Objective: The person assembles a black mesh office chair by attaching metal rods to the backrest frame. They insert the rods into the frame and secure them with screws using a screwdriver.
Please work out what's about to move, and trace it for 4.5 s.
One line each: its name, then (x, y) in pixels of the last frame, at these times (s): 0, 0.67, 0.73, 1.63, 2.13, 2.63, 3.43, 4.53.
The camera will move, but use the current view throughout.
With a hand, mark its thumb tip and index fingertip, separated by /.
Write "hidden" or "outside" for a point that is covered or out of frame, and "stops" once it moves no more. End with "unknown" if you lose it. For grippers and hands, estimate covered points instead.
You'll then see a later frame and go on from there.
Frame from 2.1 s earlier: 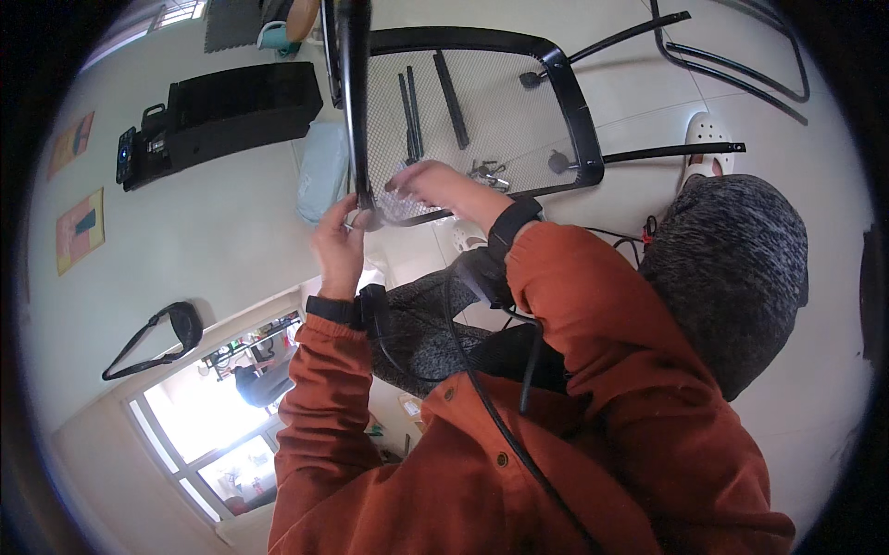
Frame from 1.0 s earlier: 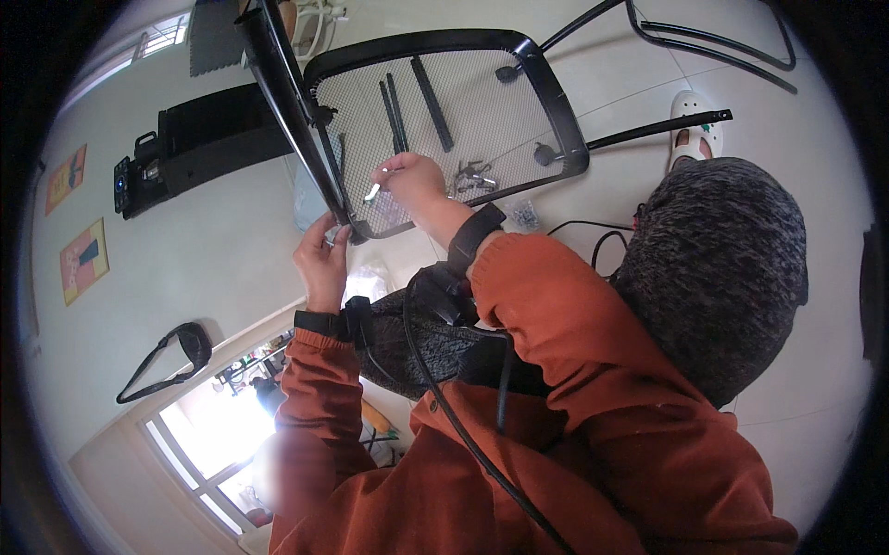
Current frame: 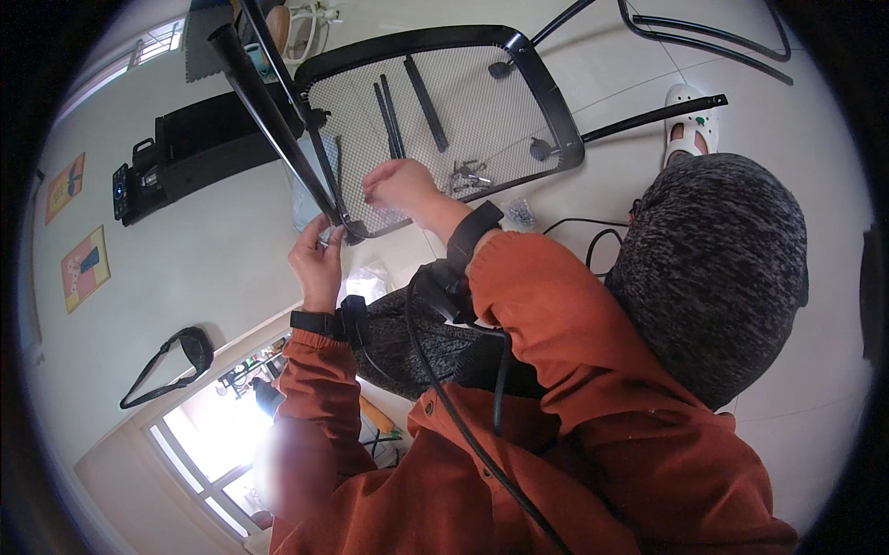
black mesh frame with tube legs and casters: (435, 122) (435, 122) (437, 122) (437, 121) (439, 120) (439, 121) (439, 120) (420, 109)
small silver wrench: (369, 194) (363, 206) (365, 205) (349, 208) hidden hidden hidden hidden
right hand: (367, 194)/(364, 187) (378, 208)/(378, 197) (377, 206)/(378, 195) (344, 200)/(352, 201) (339, 193)/(347, 201) (338, 183)/(345, 193) (336, 179)/(342, 197) (321, 201)/(351, 192)

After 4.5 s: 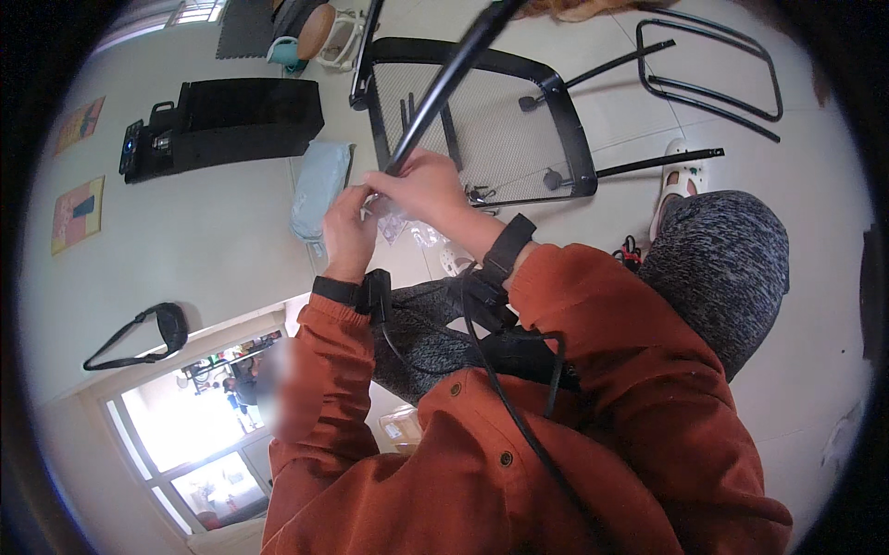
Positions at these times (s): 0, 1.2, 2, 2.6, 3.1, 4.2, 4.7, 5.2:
black mesh frame with tube legs and casters: (475, 122) (442, 98) (443, 97) (449, 92) stops
silver hex key: hidden (398, 162) (398, 163) (398, 175) (399, 185) (404, 161) stops
left hand: (378, 203)/(375, 188) (388, 164)/(389, 155) (392, 165)/(391, 163) (398, 160)/(393, 159) (396, 155)/(399, 162) (399, 162)/(401, 163) (399, 162)/(397, 155) (403, 181)/(397, 148)
right hand: (372, 180)/(397, 181) (424, 130)/(441, 139) (426, 133)/(440, 142) (426, 132)/(440, 146) (423, 131)/(436, 145) (429, 127)/(441, 144) (431, 124)/(444, 143) (434, 121)/(453, 153)

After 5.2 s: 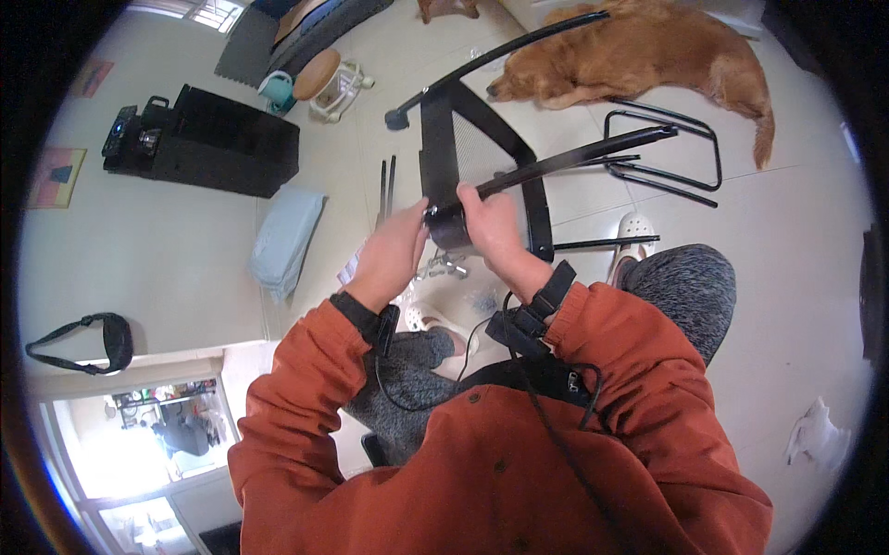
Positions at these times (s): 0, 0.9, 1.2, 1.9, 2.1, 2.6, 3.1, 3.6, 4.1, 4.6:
black mesh frame with tube legs and casters: (479, 164) (455, 171) (458, 169) (459, 171) (459, 172) (470, 165) (458, 170) stops
silver hex key: (426, 215) (437, 213) (440, 212) (437, 213) (438, 210) (434, 214) (433, 214) (438, 210) (421, 235) (430, 236)
left hand: (425, 231)/(423, 202) (433, 228)/(432, 207) (434, 231)/(435, 209) (427, 231)/(442, 204) (427, 228)/(442, 203) (424, 227)/(436, 204) (426, 234)/(435, 206) (423, 229)/(439, 202) (425, 248)/(439, 202) (428, 254)/(439, 219)
right hand: (461, 185)/(465, 216) (473, 181)/(480, 202) (475, 182)/(481, 202) (474, 187)/(475, 204) stops

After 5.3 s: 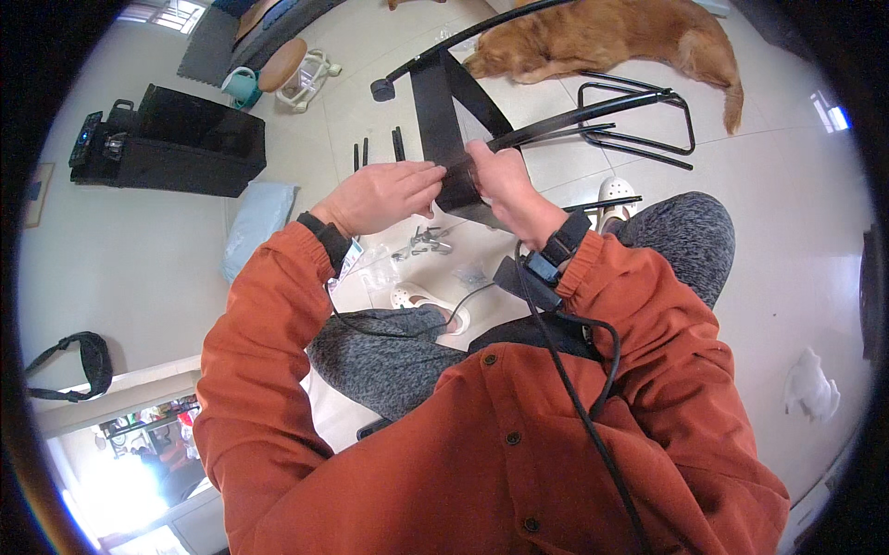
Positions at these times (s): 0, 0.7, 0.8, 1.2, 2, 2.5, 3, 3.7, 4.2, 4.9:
silver hex key: hidden hidden hidden hidden (418, 139) (421, 168) (436, 181) (440, 179) (430, 140) (401, 197)
left hand: (424, 207)/(441, 184) (455, 188)/(440, 174) (459, 180)/(441, 170) (465, 161)/(445, 159) (425, 140)/(423, 133) (410, 169)/(419, 154) (433, 161)/(441, 187) (425, 178)/(427, 170) (432, 153)/(415, 166) (397, 161)/(407, 149)

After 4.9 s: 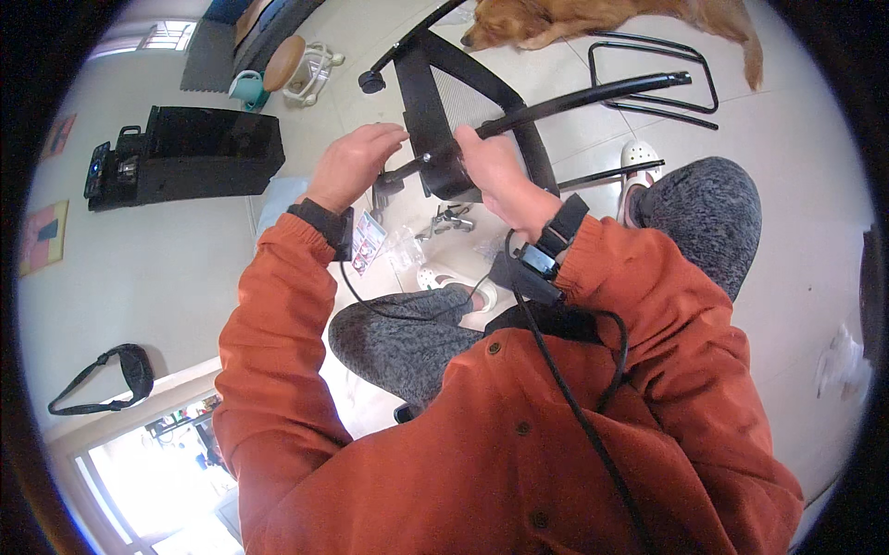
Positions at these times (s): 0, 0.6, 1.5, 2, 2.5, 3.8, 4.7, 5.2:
black mesh frame with tube legs and casters: (468, 111) (442, 119) (470, 116) (473, 115) (467, 116) (436, 116) (459, 108) (464, 108)
silver hex key: (411, 182) (406, 208) (406, 208) (406, 208) hidden (345, 164) (419, 165) (422, 157)
left hand: (393, 151)/(401, 137) (400, 222)/(399, 226) (406, 221)/(407, 219) (413, 215)/(413, 215) (428, 215)/(425, 216) (340, 160)/(349, 165) (417, 161)/(407, 166) (415, 165)/(409, 163)
right hand: (456, 132)/(453, 154) (480, 124)/(478, 142) (517, 115)/(505, 142) (523, 112)/(515, 136) (511, 111)/(505, 135) (475, 129)/(475, 150) (459, 132)/(455, 150) (454, 132)/(452, 152)

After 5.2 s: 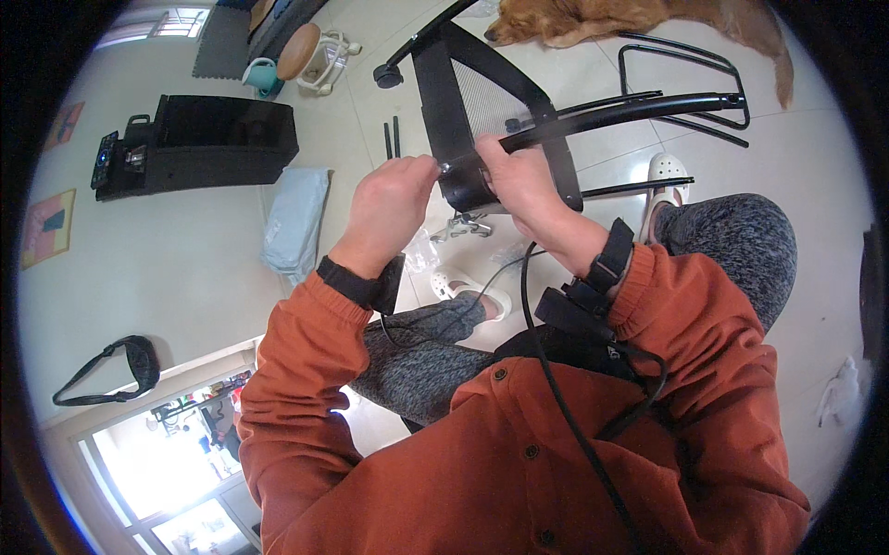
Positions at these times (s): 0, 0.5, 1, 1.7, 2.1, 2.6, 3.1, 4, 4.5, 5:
black mesh frame with tube legs and casters: (489, 114) (495, 114) (502, 112) (506, 118) (508, 127) (513, 135) (520, 141) stops
silver hex key: (440, 169) (442, 192) (444, 199) (429, 166) (427, 162) (434, 186) (443, 174) (429, 159) (421, 156) (430, 177)
left hand: (433, 176)/(426, 174) (442, 160)/(447, 185) (430, 204)/(451, 167) (430, 136)/(420, 124) (413, 167)/(433, 144) (426, 157)/(437, 182) (441, 175)/(437, 163) (412, 159)/(432, 139) (404, 160)/(407, 150) (422, 155)/(420, 167)
right hand: (478, 141)/(474, 162) (478, 140)/(475, 166) (481, 137)/(473, 165) (475, 138)/(467, 166) (473, 136)/(466, 167) (464, 134)/(459, 163) (455, 133)/(454, 155) (452, 131)/(450, 150) stops

